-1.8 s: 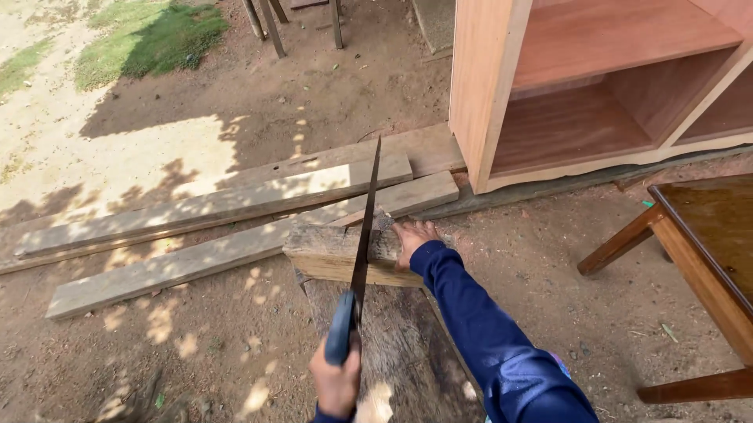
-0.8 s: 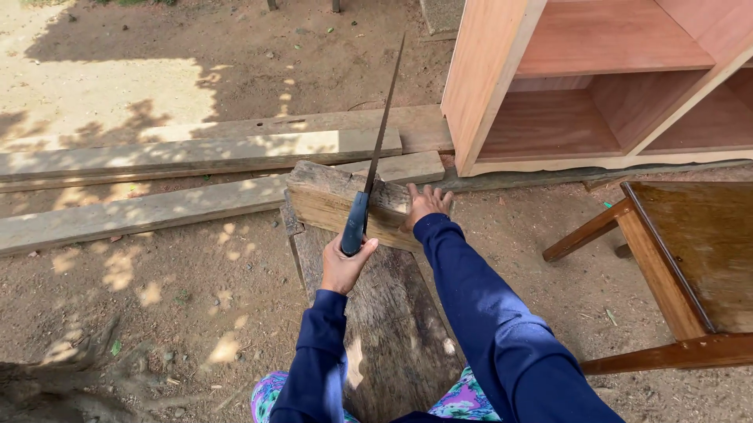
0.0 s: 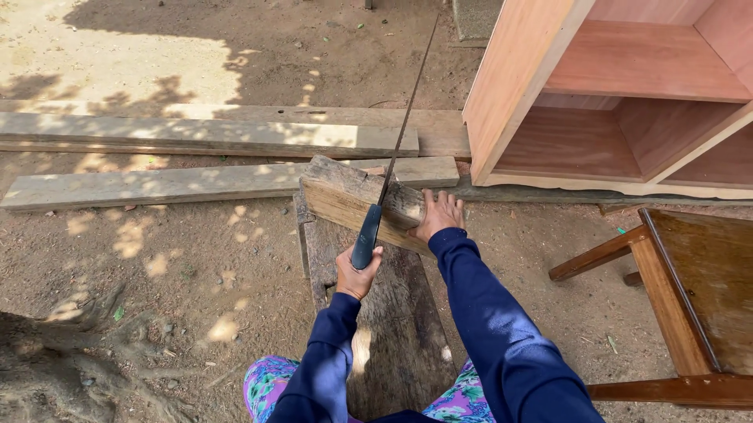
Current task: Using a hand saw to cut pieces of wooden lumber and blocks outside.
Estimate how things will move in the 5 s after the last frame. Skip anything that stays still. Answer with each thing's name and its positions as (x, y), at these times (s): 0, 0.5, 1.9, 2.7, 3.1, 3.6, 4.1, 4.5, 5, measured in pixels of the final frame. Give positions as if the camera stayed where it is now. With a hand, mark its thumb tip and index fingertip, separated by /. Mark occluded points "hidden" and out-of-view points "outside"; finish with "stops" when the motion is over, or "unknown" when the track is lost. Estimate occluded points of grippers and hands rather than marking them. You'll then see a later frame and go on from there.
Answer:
hand saw with dark blue handle: (391, 170) (362, 259) (356, 277) (377, 196) (356, 273) (391, 157) (359, 270) (373, 218) (386, 166)
left hand: (383, 248)/(377, 253) (350, 368)/(342, 373) (333, 402)/(322, 381) (370, 277)/(364, 281) (332, 409)/(322, 396) (386, 213)/(378, 219) (334, 400)/(330, 400) (364, 302)/(359, 306) (374, 245)/(368, 244)

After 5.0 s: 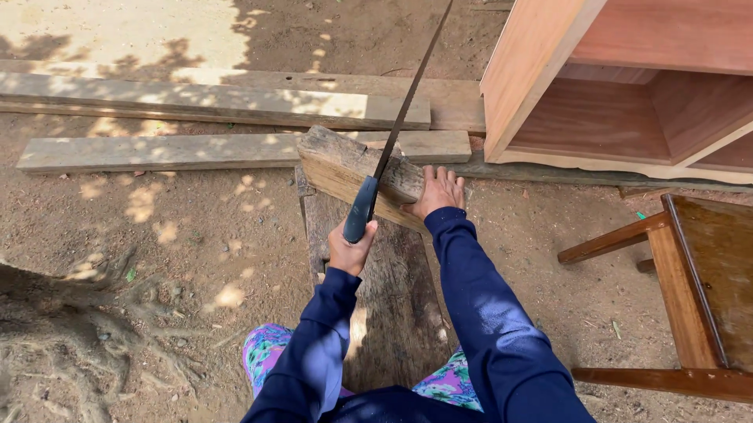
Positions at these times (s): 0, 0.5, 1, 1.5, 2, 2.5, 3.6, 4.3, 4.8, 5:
hand saw with dark blue handle: (389, 143) (385, 158) (358, 232) (366, 190) (384, 203) (369, 248) (370, 189) (353, 231) (346, 256) (346, 264)
short weathered wooden block: (371, 179) (372, 182) (372, 185) (370, 187) (388, 191) (385, 195) (370, 191) (351, 212) (354, 225) (357, 229)
left hand: (375, 225)/(368, 223) (373, 228)/(367, 231) (348, 335)/(339, 327) (354, 259)/(341, 257) (376, 274)/(373, 268) (369, 385)/(353, 373) (361, 276)/(357, 269) (334, 341)/(330, 334) (320, 370)/(314, 376) (323, 376)/(315, 382)
right hand: (402, 211)/(428, 172) (403, 213)/(429, 172) (403, 211)/(427, 170) (405, 216)/(429, 172) (414, 217)/(439, 174) (413, 220)/(436, 173) (392, 217)/(418, 174) (391, 253)/(398, 212) (383, 285)/(406, 222) (383, 287)/(403, 220)

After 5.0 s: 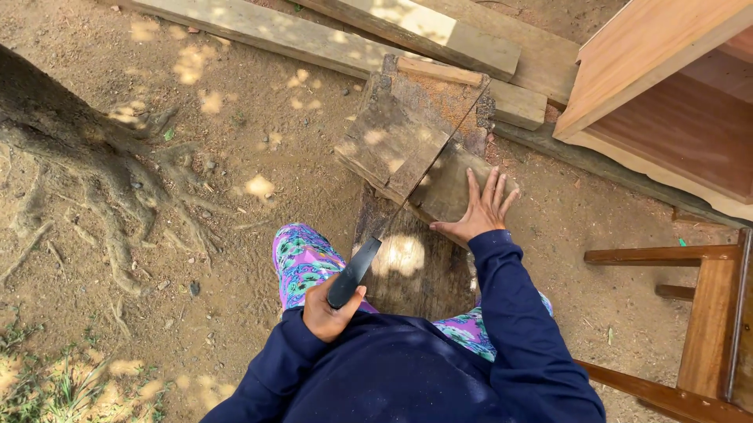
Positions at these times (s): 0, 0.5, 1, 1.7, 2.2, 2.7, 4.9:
hand saw with dark blue handle: (412, 194) (419, 193) (436, 191) (456, 167) (423, 218) (496, 139) (456, 181)
short weathered wooden block: (424, 162) (431, 158) (445, 170) (463, 142) (465, 154) (469, 152) (470, 148)
left hand: (362, 291)/(352, 294) (383, 286)/(374, 287) (381, 288)/(376, 279) (409, 251)/(408, 239) (350, 330)/(343, 324) (454, 201)/(444, 203) (367, 287)/(369, 282)
right hand: (432, 228)/(474, 168) (465, 189)/(516, 153) (510, 197)/(508, 197) (509, 183)/(532, 186) (523, 178)/(534, 194) (529, 177)/(540, 194) (528, 176)/(549, 195)

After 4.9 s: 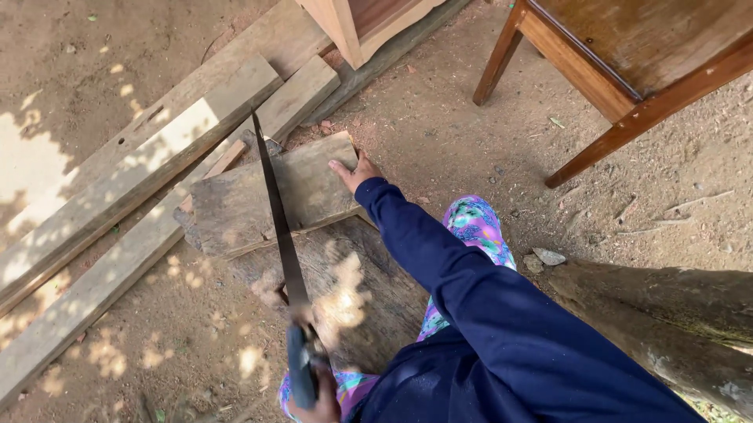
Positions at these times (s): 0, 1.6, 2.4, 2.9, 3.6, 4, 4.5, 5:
hand saw with dark blue handle: (284, 241) hidden (278, 199) (280, 224) (305, 236) (259, 184) (279, 218) (287, 247)
short weathered wooden block: (277, 196) (281, 200) (298, 204) (307, 204) (317, 193) (306, 184) (309, 189) (315, 188)
right hand: (329, 164)/(362, 147) (331, 165)/(364, 147) (344, 170)/(372, 160) (348, 172)/(375, 160) (357, 160)/(388, 148) (348, 154)/(379, 144) (349, 158)/(383, 144) (355, 157)/(389, 149)

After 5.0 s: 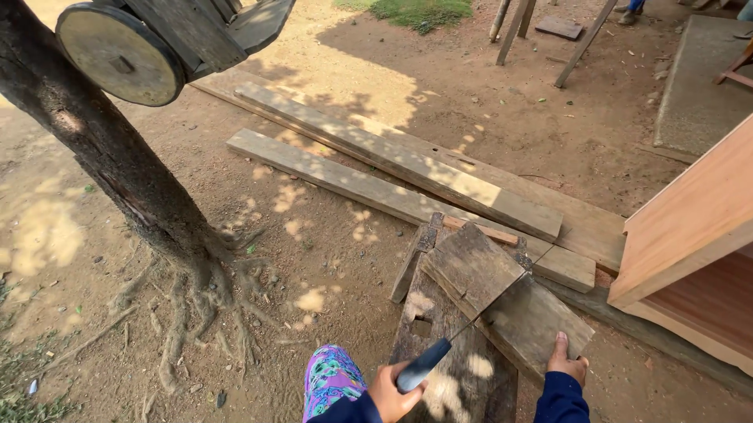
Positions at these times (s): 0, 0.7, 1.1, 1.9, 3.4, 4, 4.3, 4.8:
hand saw with dark blue handle: (482, 313) (509, 292) (499, 294) (515, 275) (524, 269) (508, 283) (514, 271) (518, 266)
short weathered wooden block: (504, 301) (511, 297) (507, 296) (510, 293) (518, 287) (513, 292) (516, 286) (515, 286)
left hand: (422, 387)/(421, 376) (455, 360)/(452, 351) (448, 365)/(444, 354) (480, 338)/(474, 329) (488, 338)/(480, 331) (464, 354)/(455, 347) (466, 341)/(459, 334) (475, 328)/(472, 318)
right hand: (559, 330)/(582, 359) (566, 327)/(589, 355) (563, 326)/(589, 353) (562, 319)/(589, 346) (564, 309)/(587, 340) (563, 322)/(585, 347) (569, 318)/(589, 350) (567, 315)/(594, 346)

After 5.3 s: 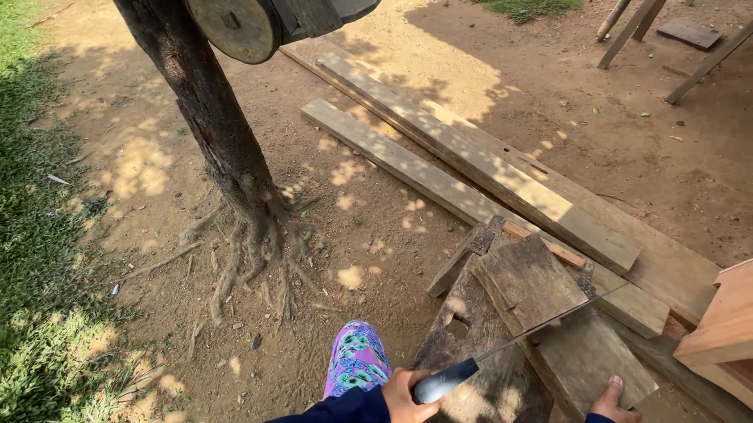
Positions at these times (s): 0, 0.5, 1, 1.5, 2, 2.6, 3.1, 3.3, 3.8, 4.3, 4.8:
hand saw with dark blue handle: (524, 336) (568, 310) (562, 309) (518, 336) (579, 303) (584, 303) (538, 332) (555, 334) (553, 337) (542, 336) (539, 339)
short weathered wooden block: (561, 323) (547, 315) (538, 316) (542, 311) (545, 305) (545, 299) (550, 303) (550, 303) (556, 304) (557, 305) (554, 300)
left hand: (446, 400)/(441, 387) (508, 363)/(507, 351) (503, 372)/(497, 356) (442, 399)/(441, 383) (518, 361)/(512, 345) (537, 359)/(525, 343) (469, 407)/(464, 388) (523, 402)/(506, 382) (508, 416)/(483, 391) (481, 415)/(478, 402) (491, 418)/(478, 402)
right hand: (617, 374)/(642, 411) (611, 376)/(633, 414) (596, 367)/(618, 400) (607, 369)/(623, 401) (609, 363)/(626, 394) (609, 360)/(626, 390) (619, 362)/(639, 396) (617, 360)/(642, 392) (629, 365)/(646, 393) (564, 359)/(638, 349) (542, 372)/(606, 328)

